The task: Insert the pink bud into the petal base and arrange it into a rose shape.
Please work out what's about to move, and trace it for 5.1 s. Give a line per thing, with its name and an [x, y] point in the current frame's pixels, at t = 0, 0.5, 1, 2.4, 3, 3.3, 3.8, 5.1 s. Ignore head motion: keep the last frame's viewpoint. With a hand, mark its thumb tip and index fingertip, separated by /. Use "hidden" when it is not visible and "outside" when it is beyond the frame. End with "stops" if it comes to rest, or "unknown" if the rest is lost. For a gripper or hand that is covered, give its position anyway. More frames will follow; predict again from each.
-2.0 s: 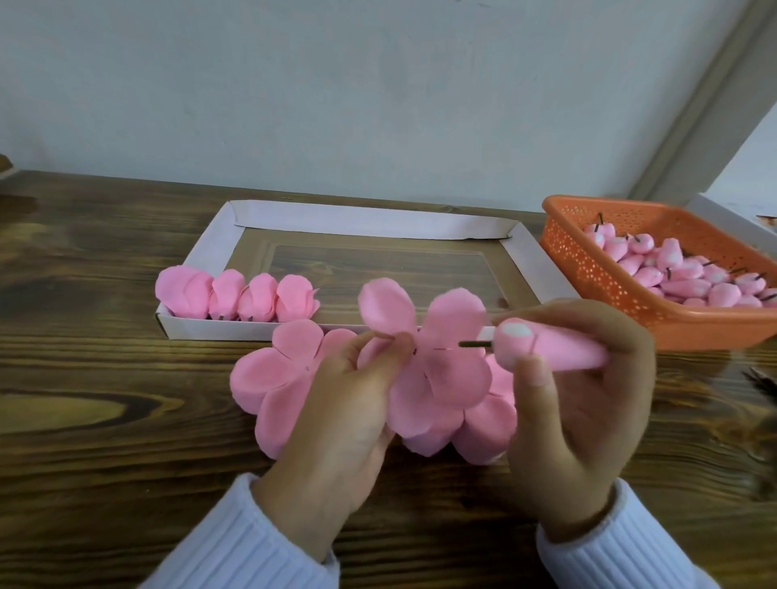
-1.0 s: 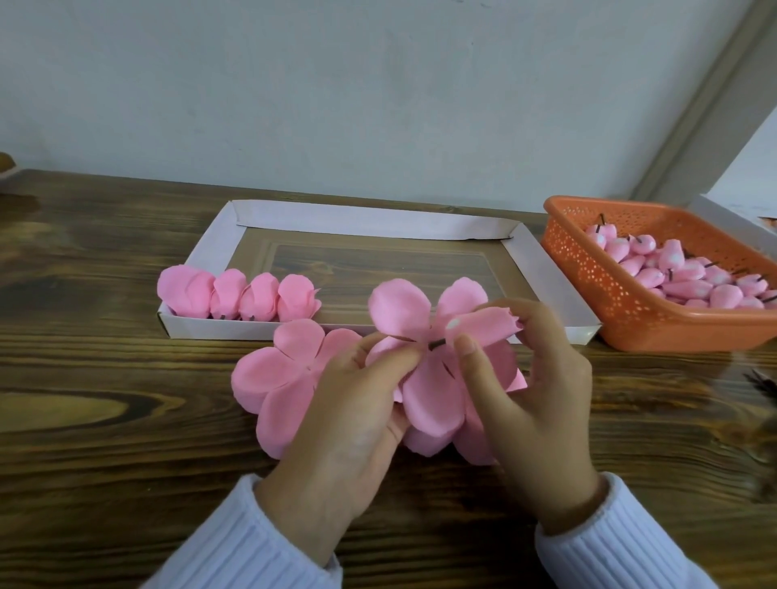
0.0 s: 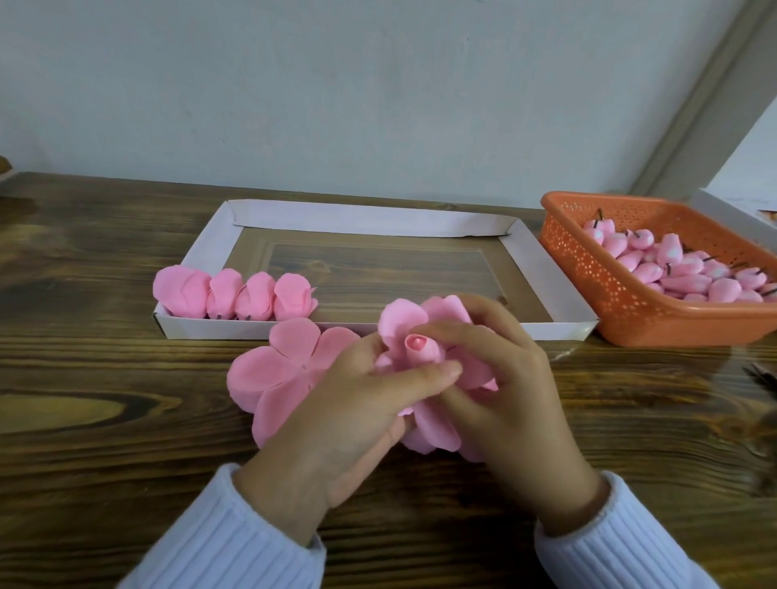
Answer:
pink rose bud with wire stem: [421, 351] [402, 333] [418, 342] [382, 342] [385, 347] [405, 356] [408, 350] [420, 339]
pink five-petal sheet: [431, 362] [434, 368] [439, 371] [431, 370] [432, 371] [442, 371] [435, 371] [445, 370]
left hand: [453, 364]/[462, 346] [430, 340]/[450, 338] [460, 361]/[473, 343] [426, 334]/[436, 339] [429, 342]/[444, 355] [447, 358]/[469, 353] [445, 364]/[470, 354] [449, 393]/[472, 344]
right hand: [405, 359]/[405, 329] [463, 339]/[447, 315] [460, 344]/[433, 325] [448, 346]/[451, 337] [452, 335]/[450, 336] [461, 334]/[462, 335] [442, 337]/[444, 333] [426, 364]/[425, 320]

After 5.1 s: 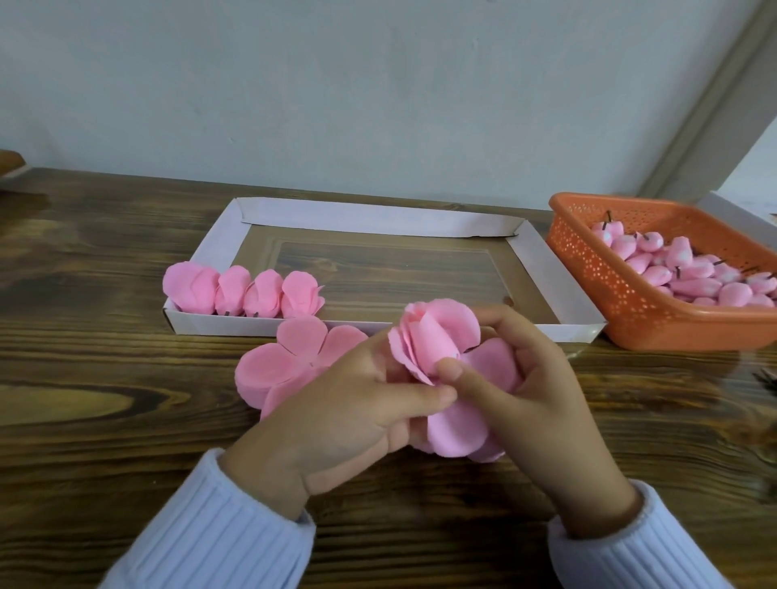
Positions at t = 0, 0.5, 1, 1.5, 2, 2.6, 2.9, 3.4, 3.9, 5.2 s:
pink rose bud with wire stem: [427, 339] [402, 356] [386, 342] [411, 360] [393, 345] [381, 336] [379, 334] [328, 325] [398, 342] [353, 328]
pink five-petal sheet: [452, 370] [441, 379] [418, 343] [444, 351] [425, 333] [406, 332] [400, 335] [374, 336] [414, 342] [368, 340]
left hand: [456, 393]/[479, 344] [462, 373]/[475, 370] [447, 326]/[454, 302] [492, 364]/[503, 367] [463, 342]/[483, 358] [466, 313]/[469, 350] [441, 322]/[463, 326] [354, 271]/[411, 312] [444, 322]/[464, 341] [440, 306]/[405, 293]
right hand: [433, 364]/[433, 320] [418, 379]/[427, 315] [453, 339]/[459, 337] [463, 345]/[476, 318] [499, 327]/[466, 305] [401, 375]/[430, 313] [400, 373]/[415, 312] [412, 374]/[423, 339] [446, 347]/[472, 326] [408, 370]/[398, 404]

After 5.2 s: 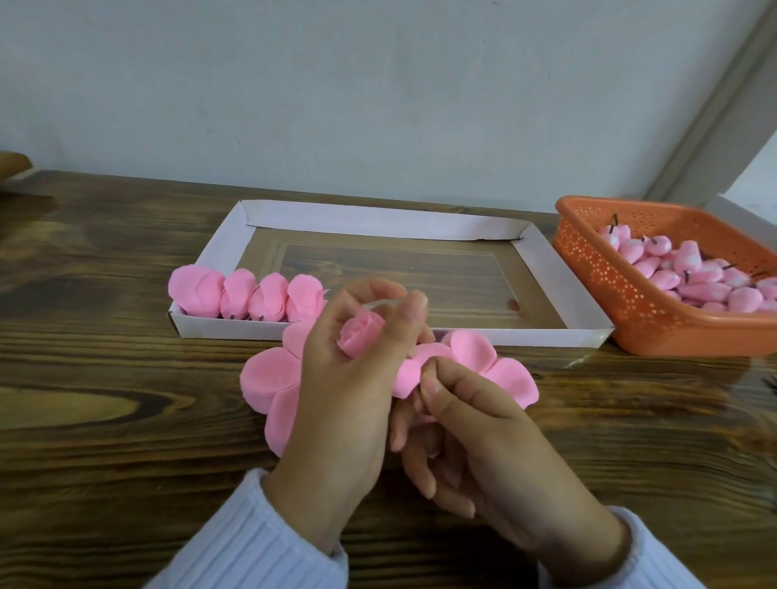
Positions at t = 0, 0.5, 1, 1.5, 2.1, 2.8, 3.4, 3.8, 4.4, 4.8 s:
pink rose bud with wire stem: [361, 334] [398, 351] [386, 346] [385, 343] [263, 328] [285, 336] [279, 336] [284, 328] [324, 327] [342, 337]
pink five-petal sheet: [376, 346] [414, 348] [398, 348] [398, 343] [268, 328] [290, 336] [283, 336] [289, 328] [375, 337] [390, 340]
pink five-petal sheet: [282, 376] [282, 376] [282, 376] [282, 376] [282, 376] [282, 376] [346, 378] [395, 325] [402, 351] [404, 343]
left hand: [451, 312]/[414, 298] [496, 356]/[497, 363] [486, 338]/[480, 360] [471, 339]/[477, 369] [237, 263]/[246, 303] [256, 265]/[270, 305] [249, 271]/[266, 306] [242, 265]/[269, 302] [348, 276]/[388, 279] [361, 282]/[393, 243]
right hand: [416, 376]/[405, 410] [430, 364]/[386, 379] [425, 367]/[376, 372] [411, 358]/[379, 376] [351, 339]/[365, 341] [355, 346]/[345, 325] [348, 346]/[342, 339] [423, 299]/[410, 300] [415, 336]/[443, 355] [413, 340]/[445, 355]

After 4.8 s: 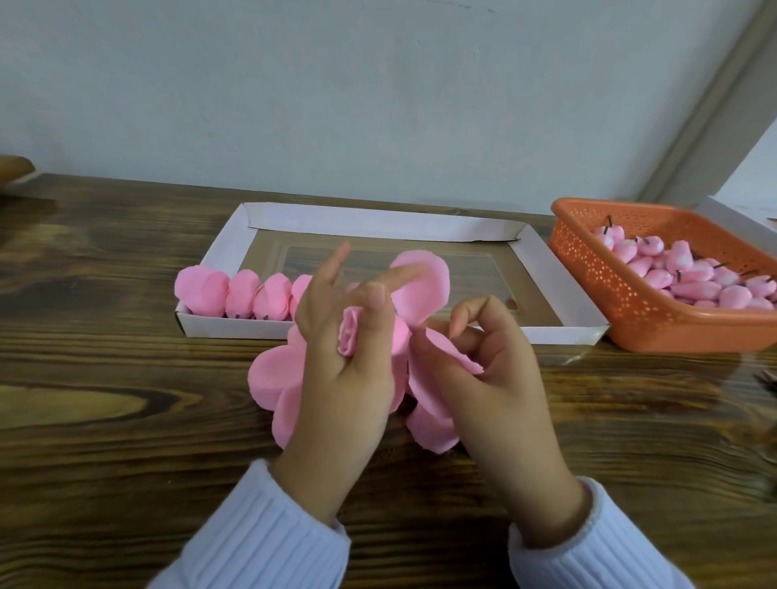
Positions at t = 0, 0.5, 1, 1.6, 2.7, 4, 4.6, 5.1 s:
pink rose bud with wire stem: [350, 332] [336, 327] [374, 344] [352, 330] [377, 328] [395, 334] [384, 302] [394, 309]
pink five-petal sheet: [396, 334] [339, 323] [377, 339] [363, 329] [388, 334] [397, 341] [390, 314] [400, 319]
pink five-petal sheet: [415, 330] [398, 339] [424, 349] [416, 352] [412, 388] [438, 336] [411, 324] [422, 323]
left hand: [370, 278]/[397, 242] [358, 291]/[328, 201] [418, 293]/[352, 211] [418, 298]/[333, 230] [452, 342]/[480, 308] [470, 337]/[458, 306] [453, 336]/[457, 290] [457, 335]/[459, 294]
right hand: [417, 336]/[448, 350] [462, 303]/[423, 281] [429, 331]/[392, 326] [420, 336]/[404, 316] [419, 348]/[389, 333] [443, 327]/[447, 316] [424, 356]/[423, 313] [395, 358]/[420, 309]

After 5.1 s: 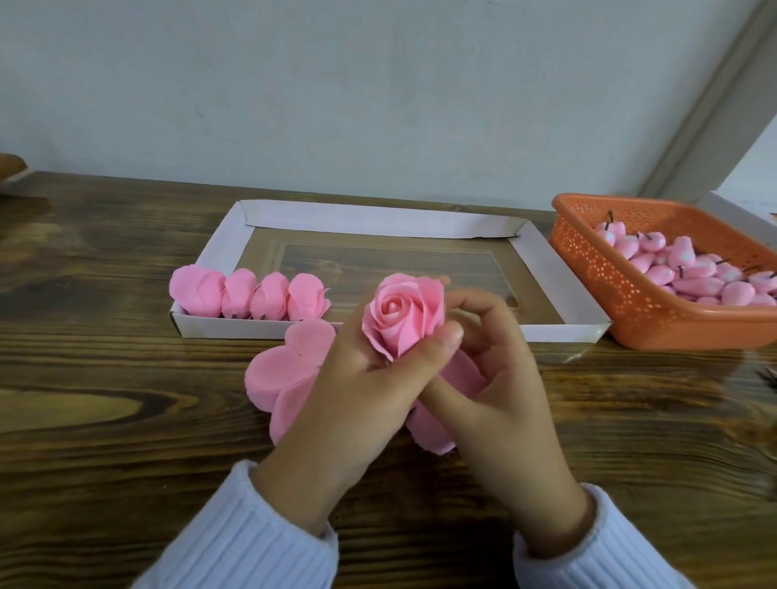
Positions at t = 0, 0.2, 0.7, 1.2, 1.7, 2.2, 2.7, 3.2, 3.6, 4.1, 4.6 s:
pink rose bud with wire stem: [393, 310] [378, 323] [383, 318] [327, 299] [389, 323] [346, 297] [367, 292] [396, 304] [397, 306] stops
pink five-petal sheet: [399, 319] [389, 329] [391, 328] [334, 304] [397, 331] [353, 300] [370, 302] [392, 315] [393, 317] stops
pink five-petal sheet: [422, 325] [417, 335] [419, 336] [388, 341] [438, 364] [394, 343] [401, 346] [430, 343] [438, 340] stops
left hand: [458, 336]/[460, 293] [462, 349]/[470, 308] [473, 351]/[469, 319] [392, 283]/[417, 288] [471, 313]/[472, 334] [398, 282]/[419, 295] [409, 287]/[414, 302] [420, 296]/[447, 304] [426, 290]/[456, 293] [418, 301]/[445, 308] [417, 304]/[437, 308]
right hand: [395, 360]/[421, 309] [398, 365]/[399, 322] [400, 357]/[393, 297] [417, 348]/[418, 347] [441, 324]/[453, 322] [421, 348]/[416, 336] [409, 352]/[407, 357] [441, 334]/[453, 335] [456, 333]/[461, 333] [464, 341]/[429, 326] [440, 350]/[417, 342]

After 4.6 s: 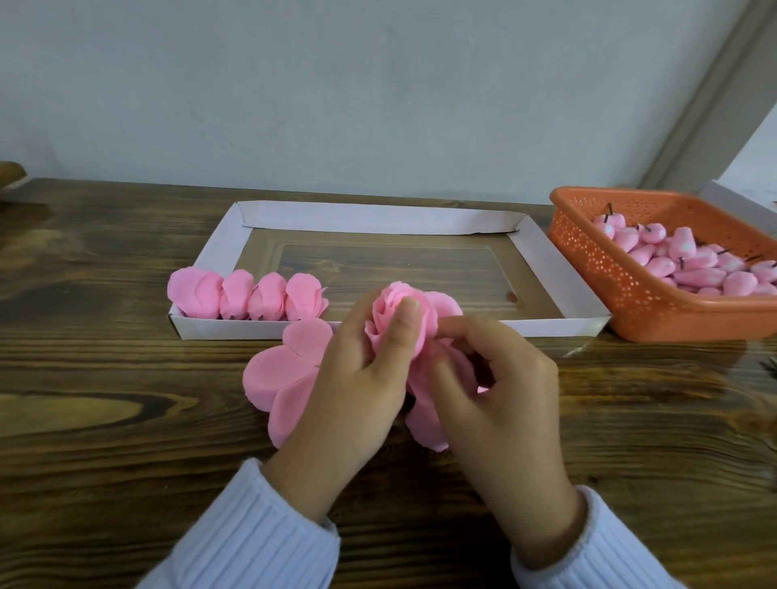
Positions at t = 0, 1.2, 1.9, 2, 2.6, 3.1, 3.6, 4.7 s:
pink rose bud with wire stem: [390, 307] [417, 315] [362, 318] [363, 316] [381, 319] [372, 330] [380, 336] [378, 337]
pink five-petal sheet: [386, 318] [418, 329] [368, 324] [369, 322] [388, 326] [378, 333] [386, 340] [384, 341]
pink five-petal sheet: [430, 334] [429, 344] [385, 329] [388, 327] [406, 330] [391, 333] [399, 338] [396, 339]
left hand: [409, 300]/[432, 304] [469, 376]/[454, 306] [429, 314]/[438, 300] [432, 309]/[440, 288] [457, 340]/[460, 311] [468, 342]/[437, 345] [469, 335]/[464, 330] [457, 323]/[471, 325]
right hand: [435, 346]/[412, 339] [506, 313]/[495, 280] [447, 329]/[427, 291] [423, 336]/[401, 308] [412, 329]/[371, 315] [412, 341]/[363, 321] [400, 341]/[362, 360] [411, 345]/[366, 361]

